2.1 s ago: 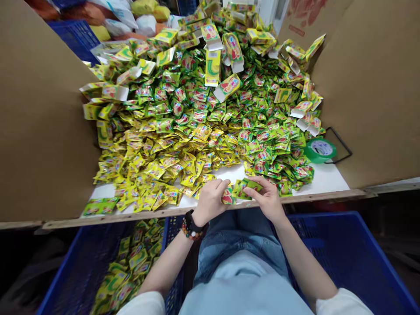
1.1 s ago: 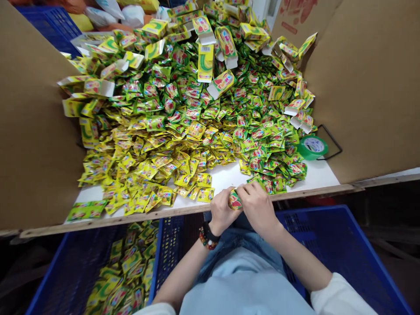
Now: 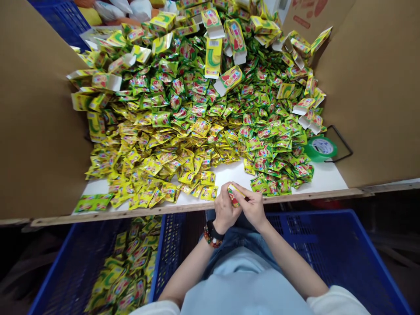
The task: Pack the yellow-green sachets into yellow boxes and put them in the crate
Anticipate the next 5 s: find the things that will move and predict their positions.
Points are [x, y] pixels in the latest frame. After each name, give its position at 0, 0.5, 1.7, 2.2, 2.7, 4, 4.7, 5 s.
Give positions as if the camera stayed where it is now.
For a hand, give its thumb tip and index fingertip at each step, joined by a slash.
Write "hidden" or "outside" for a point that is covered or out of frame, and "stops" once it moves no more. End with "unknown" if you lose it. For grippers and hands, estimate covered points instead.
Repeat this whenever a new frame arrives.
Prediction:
yellow sachet box: [96, 126] [96, 126] [96, 126] [96, 126] [96, 126] [109, 127] [206, 180] [231, 194]
bunch of yellow-green sachets: hidden hidden [223, 189] [247, 185] [243, 182] [243, 183] [234, 186] [255, 185]
left hand: [237, 197]/[232, 184] [237, 197]/[232, 185] [215, 191]/[216, 188] [153, 153]/[150, 154] unknown
right hand: [234, 193]/[230, 183] [234, 197]/[228, 185] [224, 188]/[226, 187] [246, 184]/[247, 183] [245, 184]/[243, 181] [245, 184]/[245, 182] [238, 183]/[238, 179] [252, 182]/[252, 177]

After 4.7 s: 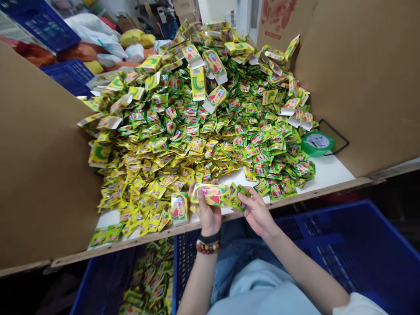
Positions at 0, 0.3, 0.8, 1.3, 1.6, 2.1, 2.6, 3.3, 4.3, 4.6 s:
yellow sachet box: [209, 195] [235, 205] [246, 206] [239, 209] [240, 209] [243, 210] [239, 208] hidden hidden hidden
yellow sachet box: [179, 207] [179, 207] [179, 207] [179, 207] [179, 207] [179, 207] [179, 207] [179, 207] [181, 209] [212, 207]
bunch of yellow-green sachets: [236, 197] [257, 192] [253, 200] hidden hidden hidden hidden hidden hidden hidden
bunch of yellow-green sachets: hidden hidden hidden hidden hidden hidden hidden [261, 190] [250, 192] [243, 200]
left hand: [199, 190]/[204, 178] [246, 215]/[231, 190] [247, 212]/[244, 197] [248, 210]/[238, 196] [248, 210]/[237, 195] [250, 212]/[239, 199] [244, 210]/[232, 194] [172, 226]/[169, 225] [174, 214]/[190, 208] [213, 215]/[211, 196]
right hand: [239, 193]/[240, 189] [253, 190]/[253, 185] [257, 194]/[247, 196] [242, 202]/[234, 200] [243, 200]/[236, 196] [244, 202]/[240, 187] [239, 204]/[232, 193] [263, 189]/[258, 188] [252, 192]/[250, 189] [247, 197]/[241, 194]

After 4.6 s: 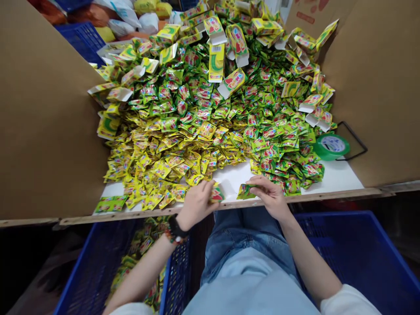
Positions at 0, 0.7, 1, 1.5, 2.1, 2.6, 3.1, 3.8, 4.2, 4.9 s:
yellow sachet box: [214, 193] [237, 200] [242, 201] [240, 199] hidden hidden hidden hidden hidden hidden
yellow sachet box: [233, 82] [233, 82] [233, 82] [233, 82] [233, 82] [233, 82] [233, 82] [239, 126] [234, 174] [242, 189]
bunch of yellow-green sachets: hidden hidden hidden hidden [269, 158] [240, 184] [253, 183] [262, 176] [256, 171] [249, 184]
left hand: [214, 201]/[214, 183] [243, 200]/[235, 186] [249, 205]/[239, 191] [246, 203]/[237, 187] [152, 220]/[135, 220] [203, 182]/[205, 180] [220, 138]/[220, 143] [244, 120]/[234, 112] [228, 166]/[232, 169] [244, 195]/[241, 188]
right hand: [251, 189]/[246, 185] [239, 195]/[234, 195] [242, 193]/[242, 178] [239, 196]/[234, 186] [268, 166]/[264, 158] [240, 181]/[239, 179] [252, 181]/[253, 178] [262, 178]/[263, 173] [260, 171]/[253, 165] [253, 185]/[243, 179]

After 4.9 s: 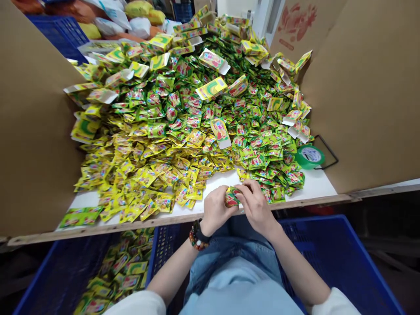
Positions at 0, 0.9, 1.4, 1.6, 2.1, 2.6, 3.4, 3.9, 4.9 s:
yellow sachet box: [231, 198] [235, 206] [231, 205] [229, 204] [229, 207] [228, 205] [227, 205] hidden hidden
bunch of yellow-green sachets: [238, 193] [243, 206] [237, 198] [232, 196] [231, 198] hidden hidden hidden hidden
bunch of yellow-green sachets: hidden hidden hidden hidden hidden hidden hidden [243, 176] [268, 168]
left hand: [233, 204]/[230, 197] [238, 215]/[235, 199] [238, 211]/[233, 194] [237, 209]/[231, 193] [237, 209]/[231, 195] [238, 210]/[225, 194] [233, 208]/[228, 194] unknown
right hand: [242, 194]/[232, 188] [241, 200]/[239, 207] [236, 197]/[230, 186] [237, 201]/[230, 185] [234, 199]/[232, 197] unknown

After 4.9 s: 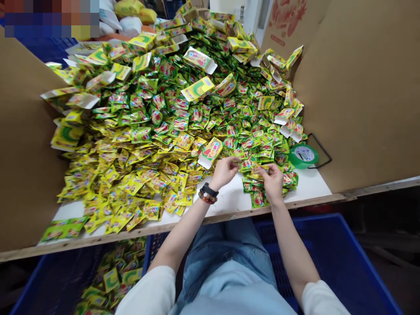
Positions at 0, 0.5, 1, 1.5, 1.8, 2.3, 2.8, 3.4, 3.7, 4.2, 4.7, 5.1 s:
yellow sachet box: [211, 152] [211, 152] [211, 152] [216, 175] [223, 204] [227, 212] [222, 216] [222, 215] [220, 214] outside hidden hidden
bunch of yellow-green sachets: [259, 171] [250, 175] [236, 184] [251, 186] [240, 198] [237, 203] hidden hidden hidden hidden hidden hidden
bunch of yellow-green sachets: hidden hidden hidden hidden hidden hidden hidden hidden hidden [227, 181] [222, 192] [226, 188]
left hand: [240, 167]/[242, 163] [239, 164]/[237, 163] [221, 177]/[227, 173] [213, 178]/[222, 166] [226, 207]/[227, 191] [234, 218]/[230, 200] [234, 213]/[226, 199] [233, 215]/[225, 197] [229, 214]/[226, 198] [129, 237]/[114, 233] [207, 184]/[208, 184] [221, 171]/[220, 176]
right hand: [255, 168]/[259, 170] [248, 174]/[250, 173] [238, 182]/[239, 180] [250, 184]/[250, 180] [242, 190]/[242, 189] [233, 199]/[230, 195] [232, 208]/[224, 202] [225, 211]/[223, 201] [225, 216]/[219, 206] [229, 183]/[226, 171] [219, 190]/[223, 188] [227, 186]/[229, 182]

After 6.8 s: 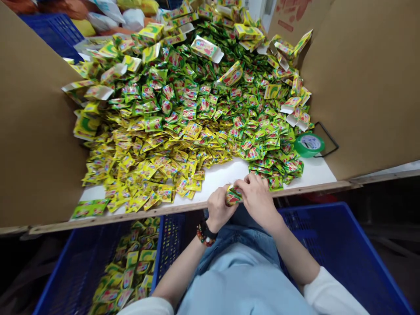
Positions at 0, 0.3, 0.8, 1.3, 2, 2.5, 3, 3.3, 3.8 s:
bunch of yellow-green sachets: [237, 192] [228, 187] [227, 187] hidden hidden hidden hidden hidden hidden
bunch of yellow-green sachets: hidden hidden hidden hidden hidden [255, 153] [247, 168] [221, 179] [246, 173]
left hand: [235, 198]/[230, 187] [234, 197]/[225, 183] [234, 198]/[225, 183] [233, 198]/[221, 184] [233, 199]/[224, 182] [126, 227]/[106, 225] [190, 167]/[192, 168] [213, 175]/[219, 174] [241, 138]/[238, 138]
right hand: [240, 188]/[232, 187] [230, 188]/[228, 189] [232, 188]/[226, 181] [234, 193]/[228, 182] [224, 198]/[219, 188] [251, 161]/[248, 149] [244, 170]/[244, 172] [222, 179]/[224, 178] [248, 175]/[249, 172]

